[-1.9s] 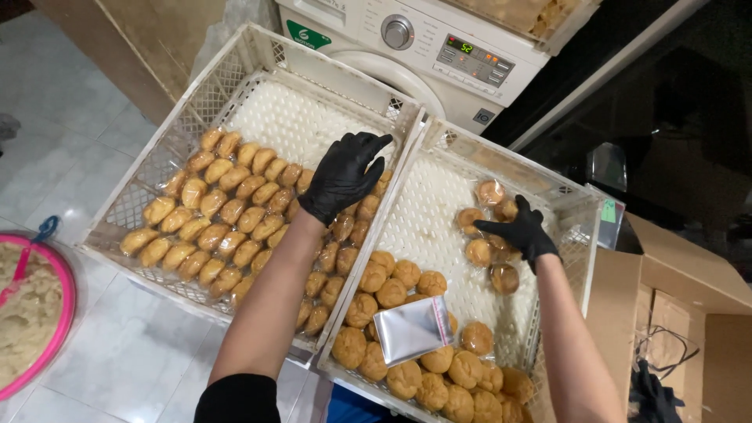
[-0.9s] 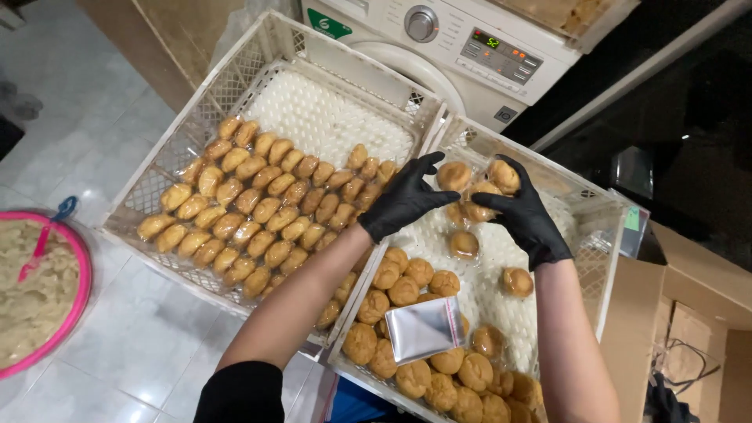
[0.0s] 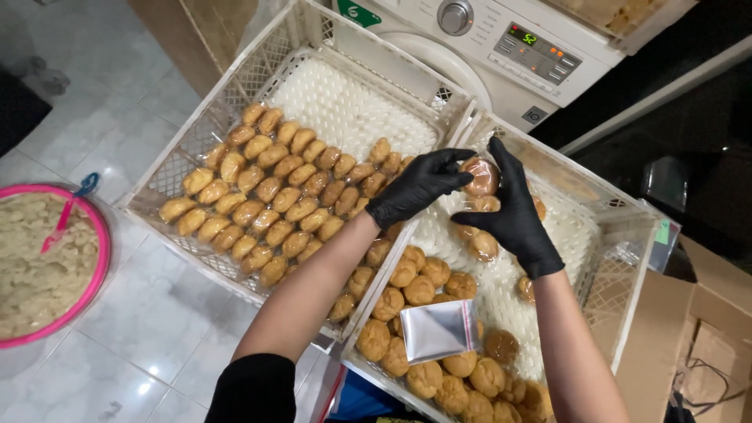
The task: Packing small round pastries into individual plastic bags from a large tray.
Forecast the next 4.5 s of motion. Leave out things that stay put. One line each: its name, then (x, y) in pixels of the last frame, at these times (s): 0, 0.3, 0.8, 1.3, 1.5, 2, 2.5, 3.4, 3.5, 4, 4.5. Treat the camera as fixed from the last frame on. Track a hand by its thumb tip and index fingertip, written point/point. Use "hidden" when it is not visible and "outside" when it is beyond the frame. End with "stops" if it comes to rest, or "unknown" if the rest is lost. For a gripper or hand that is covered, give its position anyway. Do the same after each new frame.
wrapped golden-brown pastry: (478, 176) (471, 171) (456, 173) (363, 116) (367, 132) (366, 139) (365, 147) stops
wrapped golden pastry: hidden hidden hidden (504, 187) (504, 187) (510, 187) (476, 165) (351, 134) stops
wrapped golden pastry: (536, 208) (536, 208) (536, 208) (536, 208) (536, 208) (536, 208) (536, 208) (536, 208) (536, 208) (528, 210) (523, 176)
left hand: (475, 176)/(477, 153) (465, 170)/(470, 144) (450, 142)/(456, 142) (372, 115)/(363, 99) (374, 139)/(373, 115) (371, 147)/(365, 149) (466, 168)/(458, 118) (349, 140)/(348, 137) (346, 142)/(347, 138) (363, 145)/(346, 142) (445, 157)/(448, 129)
right hand: (455, 214)/(496, 141) (484, 170)/(496, 149) (473, 180)/(488, 153) (508, 149)/(517, 158) (516, 149)/(518, 164) (499, 183)/(520, 195) (479, 159)/(487, 143) (525, 166)/(526, 164) (534, 168)/(538, 167) (517, 213)/(544, 211) (507, 186)/(537, 163)

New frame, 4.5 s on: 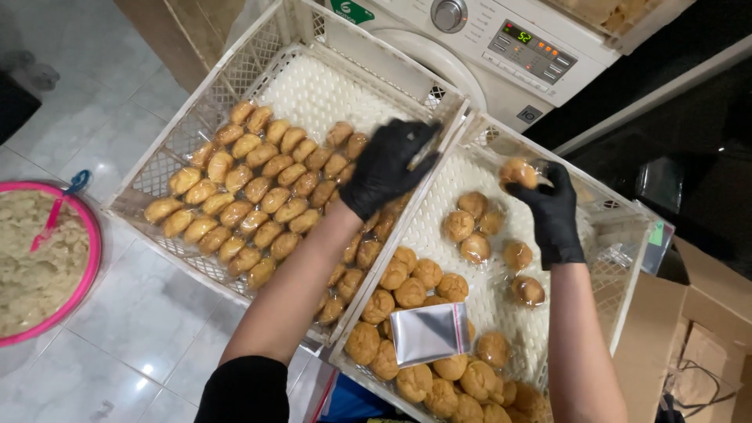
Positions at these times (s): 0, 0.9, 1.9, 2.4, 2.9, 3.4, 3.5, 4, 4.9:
wrapped golden pastry: (518, 175) (343, 75) (337, 126) stops
wrapped golden pastry: (490, 220) (490, 220) (506, 214) (505, 198) (395, 102) (307, 113) (307, 114) (321, 116) (321, 116)
wrapped golden pastry: (472, 204) (472, 204) (472, 204) (472, 204) (472, 204) (472, 204) (472, 204) (482, 200) (496, 189)
left hand: (439, 155)/(443, 127) (359, 72)/(357, 78) (468, 165)/(469, 141) (502, 200)/(498, 155) (404, 111)/(403, 86) (313, 101)/(311, 106) (314, 106)/(313, 107) (428, 131)/(432, 111) (487, 184)/(478, 144)
right hand: (503, 185)/(533, 162) (517, 195)/(518, 187) (488, 225)/(511, 200) (518, 210)/(534, 181) (530, 218)/(530, 205) (528, 233)/(522, 224) (520, 232)/(515, 222) (470, 205)/(505, 190) (495, 211)/(534, 174)

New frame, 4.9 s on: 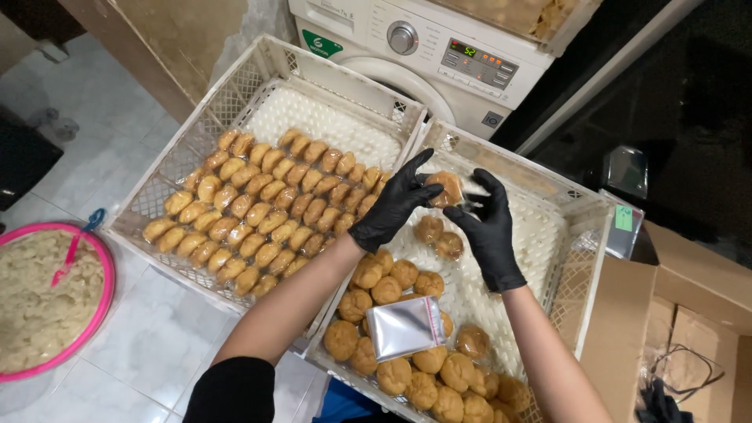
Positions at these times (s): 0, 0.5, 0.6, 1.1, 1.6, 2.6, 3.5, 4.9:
wrapped golden pastry: (443, 189) (355, 134) (304, 100) (276, 138) (277, 131) stops
wrapped golden pastry: (448, 246) (448, 246) (448, 246) (448, 246) (453, 249) (335, 112) (260, 126) (260, 125)
wrapped golden pastry: (429, 229) (429, 229) (429, 229) (429, 229) (429, 229) (429, 229) (429, 229) (238, 94)
left hand: (439, 186)/(430, 151) (370, 146)/(361, 116) (321, 109)/(309, 92) (277, 127)/(278, 126) (364, 140)/(374, 118) (345, 106)/(345, 105) (269, 120)/(262, 99) (237, 101)/(234, 82)
right hand: (445, 209)/(479, 173) (459, 212)/(461, 198) (471, 217)/(465, 211) (471, 231)/(470, 224) (450, 270)/(459, 236) (472, 243)/(474, 215) (456, 240)/(461, 229) (481, 274)/(469, 264)

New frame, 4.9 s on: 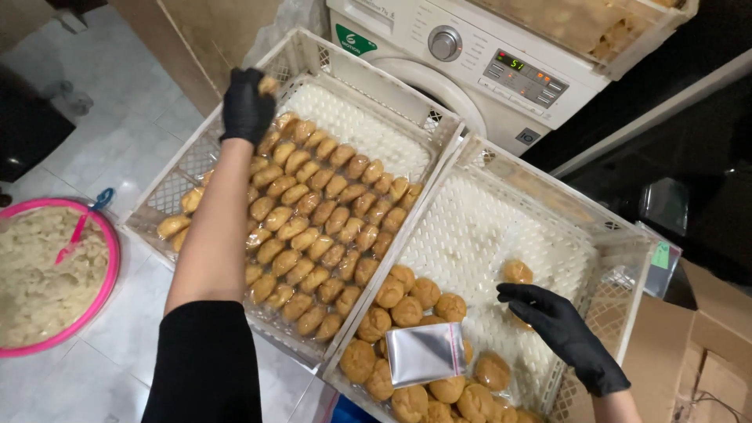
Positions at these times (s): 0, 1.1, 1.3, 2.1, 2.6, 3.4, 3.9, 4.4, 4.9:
wrapped golden pastry: (268, 87) (271, 111) stops
wrapped dark-brown pastry: (521, 317) (521, 317) (530, 317) (532, 313) (425, 149) (423, 168) stops
wrapped light-golden pastry: (516, 274) (516, 274) (516, 274) (516, 274) (516, 274) (516, 274) (510, 270) (492, 144) (424, 125)
left hand: (266, 94)/(265, 75) (353, 133)/(340, 88) (432, 204)/(418, 150) (532, 313)/(545, 296) (429, 160)/(430, 144) (428, 140)/(437, 135) (493, 279)/(529, 262) (490, 154)/(506, 105) (429, 126)/(433, 108)
right hand: (512, 303)/(497, 288) (554, 293)/(554, 291) (529, 312)/(545, 293) (554, 363)/(575, 308) (552, 381)/(545, 362) (546, 379)/(535, 363) (534, 372)/(531, 360) (534, 377)/(523, 366) (528, 375)/(519, 364)

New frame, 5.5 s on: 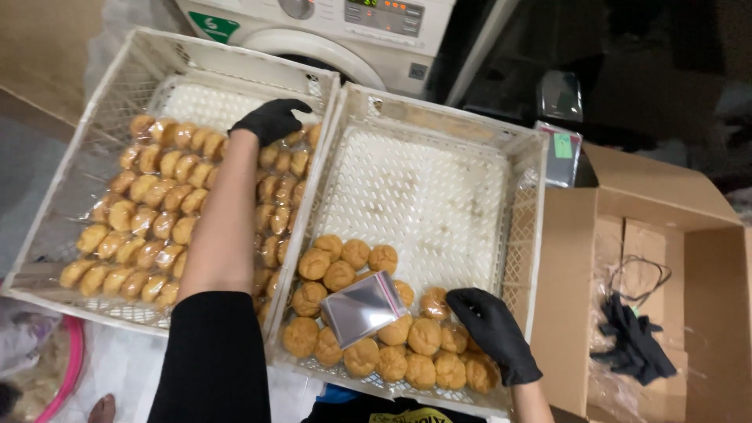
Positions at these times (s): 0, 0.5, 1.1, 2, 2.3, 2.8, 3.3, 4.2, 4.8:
wrapped golden-brown pastry: (435, 303) (435, 303) (435, 303) (455, 299) (444, 299) (309, 124) (285, 131) (289, 142) (289, 142)
round golden pastry: (424, 336) (424, 336) (424, 336) (424, 336) (424, 336) (424, 336) (424, 336) (424, 336) (394, 321)
left hand: (297, 125)/(311, 114) (292, 121)/(310, 118) (326, 140)/(326, 118) (443, 344)/(458, 302) (443, 327)/(454, 291) (322, 132)/(298, 90) (287, 120)/(294, 118) (367, 309)/(367, 271) (358, 300)/(366, 282)
right hand: (451, 302)/(446, 297) (450, 300)/(445, 299) (452, 302)/(448, 299) (439, 315)/(451, 285) (455, 323)/(456, 285) (443, 319)/(444, 302) (480, 333)/(476, 321) (441, 360)/(441, 322) (386, 349)/(395, 303)

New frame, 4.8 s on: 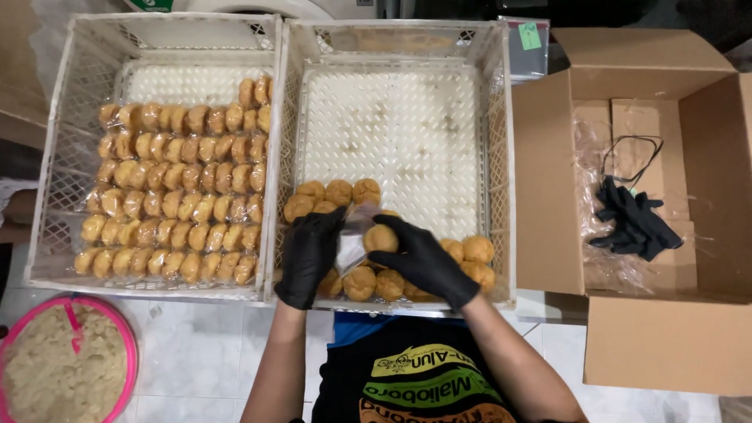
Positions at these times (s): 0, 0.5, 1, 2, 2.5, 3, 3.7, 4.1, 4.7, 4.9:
round golden pastry: (381, 240) (377, 249) (420, 221) (463, 235) (470, 242) (475, 249) (473, 279) (476, 292) (470, 266) (468, 260)
small clear plastic bag: (355, 233) (353, 227) (373, 233) (449, 234) (458, 241) (472, 250) (482, 271) (485, 284) (478, 260) (474, 252)
left hand: (343, 227)/(347, 208) (346, 222)/(335, 203) (362, 227)/(364, 216) (452, 250)/(447, 214) (464, 258)/(458, 219) (480, 269)/(471, 229) (497, 275)/(493, 247) (504, 276)/(502, 242) (478, 248)/(481, 218) (460, 233)/(476, 214)
right hand: (368, 256)/(372, 216) (365, 264)/(366, 229) (408, 231)/(429, 194) (468, 244)/(483, 214) (473, 247)/(487, 228) (497, 252)/(497, 233) (503, 269)/(492, 268) (496, 249)/(508, 236) (672, 217)/(672, 186) (676, 204)/(674, 199)

